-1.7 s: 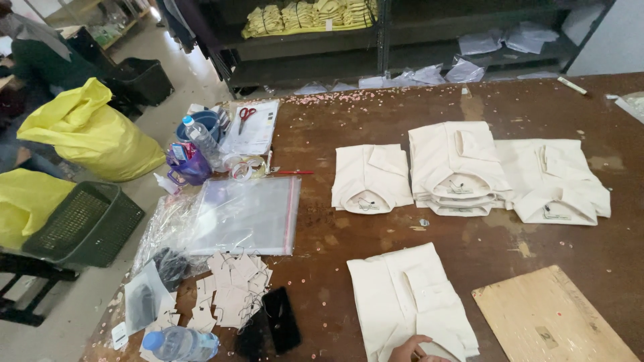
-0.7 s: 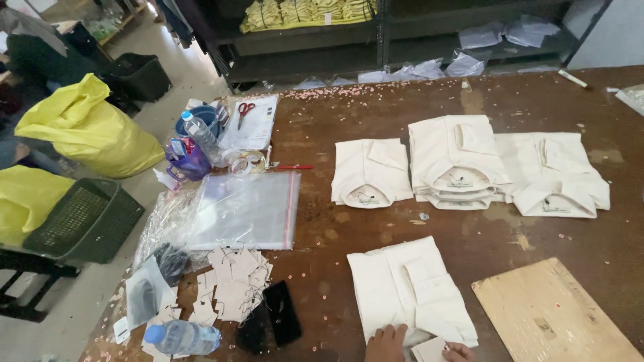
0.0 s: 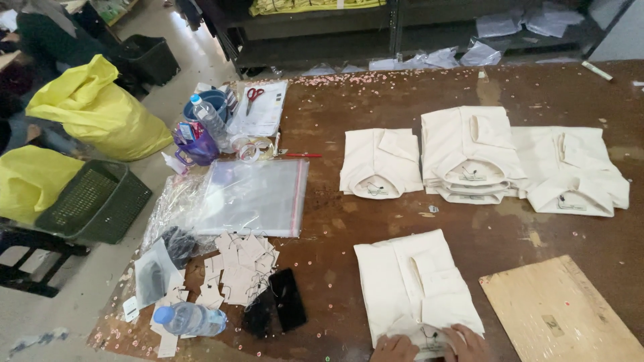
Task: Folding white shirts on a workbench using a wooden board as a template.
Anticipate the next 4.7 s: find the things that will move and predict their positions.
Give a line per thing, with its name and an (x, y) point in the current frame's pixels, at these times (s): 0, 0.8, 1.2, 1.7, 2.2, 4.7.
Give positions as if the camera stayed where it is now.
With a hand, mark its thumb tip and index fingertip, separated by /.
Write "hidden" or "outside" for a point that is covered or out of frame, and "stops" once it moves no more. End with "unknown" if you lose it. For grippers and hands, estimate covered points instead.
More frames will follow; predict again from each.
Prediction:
folded white shirt: (416, 292) (410, 243) (410, 244) (417, 301) (430, 302) hidden
left hand: outside/(410, 358) (400, 313)/(402, 288) (405, 313)/(403, 289) (389, 351)/(383, 331) (400, 348)/(367, 322) outside
right hand: (451, 347)/(446, 329) (436, 306)/(429, 278) (435, 308)/(429, 279) (459, 356)/(464, 344) (465, 310)/(468, 307) outside

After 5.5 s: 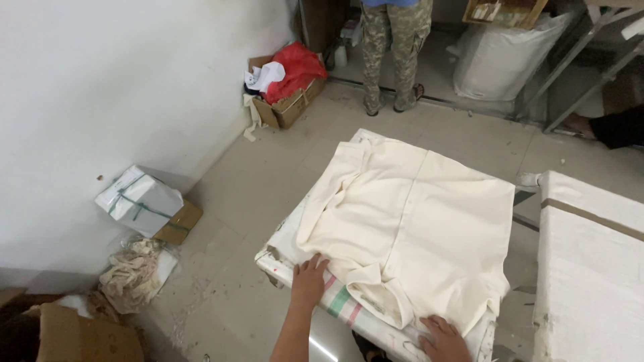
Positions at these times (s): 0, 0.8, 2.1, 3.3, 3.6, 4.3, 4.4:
white long-sleeved shirt: (408, 226) (411, 259) outside outside outside outside outside
left hand: (319, 277)/(327, 261) (322, 282)/(325, 268) outside unknown
right hand: (421, 339)/(422, 320) (436, 347)/(432, 352) outside outside outside outside outside

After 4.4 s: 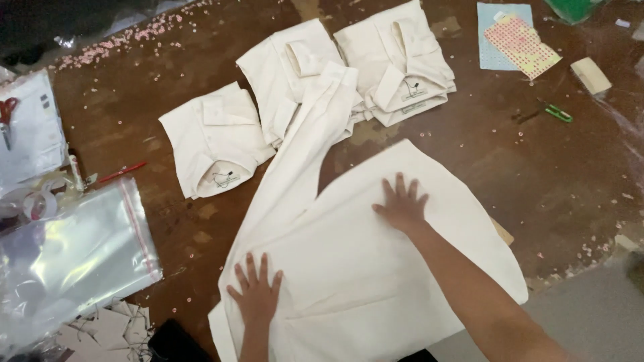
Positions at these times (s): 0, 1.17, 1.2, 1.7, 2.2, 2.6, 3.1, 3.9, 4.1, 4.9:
white long-sleeved shirt: (362, 261) (369, 246) stops
wooden folding board: (504, 234) hidden hidden (508, 216) (474, 157) (282, 322) (263, 310) (242, 299) stops
left hand: (281, 276)/(264, 256) (400, 298)/(393, 274) (408, 302)/(402, 278) (421, 318)/(407, 287) (331, 353)/(320, 333) outside outside outside outside (245, 343)/(221, 329)
right hand: (375, 208)/(387, 182) (518, 214)/(515, 212) (511, 214)/(511, 213) (523, 214)/(520, 216) (531, 171)/(526, 171) (273, 266)/(277, 265) (306, 345)/(301, 330) (461, 355)/(460, 347) (452, 350)/(427, 338) (455, 304)/(469, 282)

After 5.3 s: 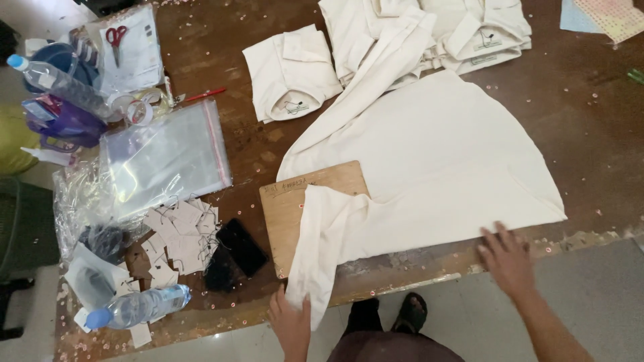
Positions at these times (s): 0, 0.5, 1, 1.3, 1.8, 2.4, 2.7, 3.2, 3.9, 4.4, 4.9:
white long-sleeved shirt: (413, 181) (412, 176) (407, 180) (410, 179) (418, 171) (414, 173) (413, 173) (411, 173) (412, 178) (416, 196) (415, 196)
left hand: (306, 295)/(283, 286) (332, 281)/(325, 280) (340, 249)/(337, 237) (330, 240)/(326, 227) (344, 233)/(337, 217) (342, 228)/(332, 213) (352, 227)/(345, 210) (319, 164)/(304, 154) (309, 155)/(303, 158) (309, 201)/(306, 198) (313, 210)/(309, 208)
right hand: (484, 247)/(488, 228) (375, 296)/(371, 259) (394, 136)/(390, 132) (491, 201)/(460, 192) (499, 166)/(494, 162) (507, 145)/(513, 133) (474, 184)/(477, 166) (462, 114)/(463, 105) (466, 105)/(467, 98) (509, 163)/(506, 160) (450, 166)/(448, 159)

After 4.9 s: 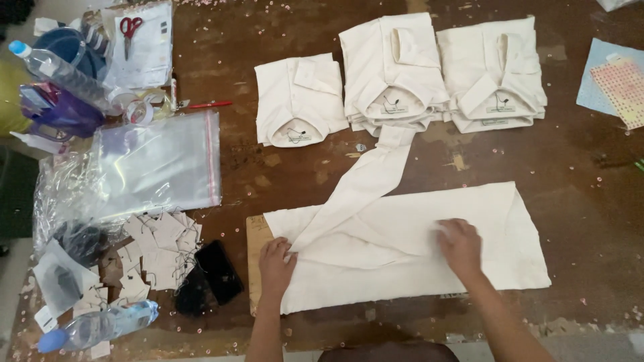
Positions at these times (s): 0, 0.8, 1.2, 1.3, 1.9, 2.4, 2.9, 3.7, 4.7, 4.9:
white long-sleeved shirt: (402, 249) (398, 237) (398, 231) (397, 231) (393, 251) (392, 260) (389, 253) (422, 244) (392, 253) (391, 250)
left hand: (294, 254)/(291, 250) (293, 244)/(291, 242) (292, 243)/(289, 240) (292, 246)/(290, 242) (310, 258)/(320, 257) (296, 282)/(287, 263) (301, 274)/(291, 254) (492, 273)/(476, 242) (467, 289)/(460, 284) (466, 292)/(468, 289)
right hand: (442, 234)/(441, 225) (440, 160)/(434, 167) (393, 142)/(398, 145) (389, 148)/(393, 152) (353, 293)/(338, 281) (340, 254)/(343, 235) (352, 257)/(353, 259) (517, 209)/(524, 191) (463, 214)/(451, 209) (491, 234)/(474, 228)

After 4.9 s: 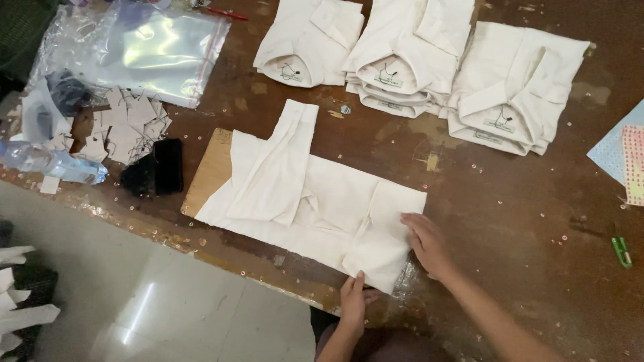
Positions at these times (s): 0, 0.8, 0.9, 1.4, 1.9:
white long-sleeved shirt: (314, 206) (256, 186) (250, 180) (217, 175) (219, 158)
wooden folding board: (209, 172) (209, 172) (209, 172) (209, 172) (229, 144)
left hand: (361, 271)/(367, 271) (288, 240)/(295, 232) (254, 229)/(262, 232) (172, 207)/(182, 210) (169, 187)/(167, 193)
right hand: (413, 231)/(401, 220) (287, 186)/(293, 196) (247, 173)/(252, 183) (195, 142)/(185, 131) (255, 133)/(262, 121)

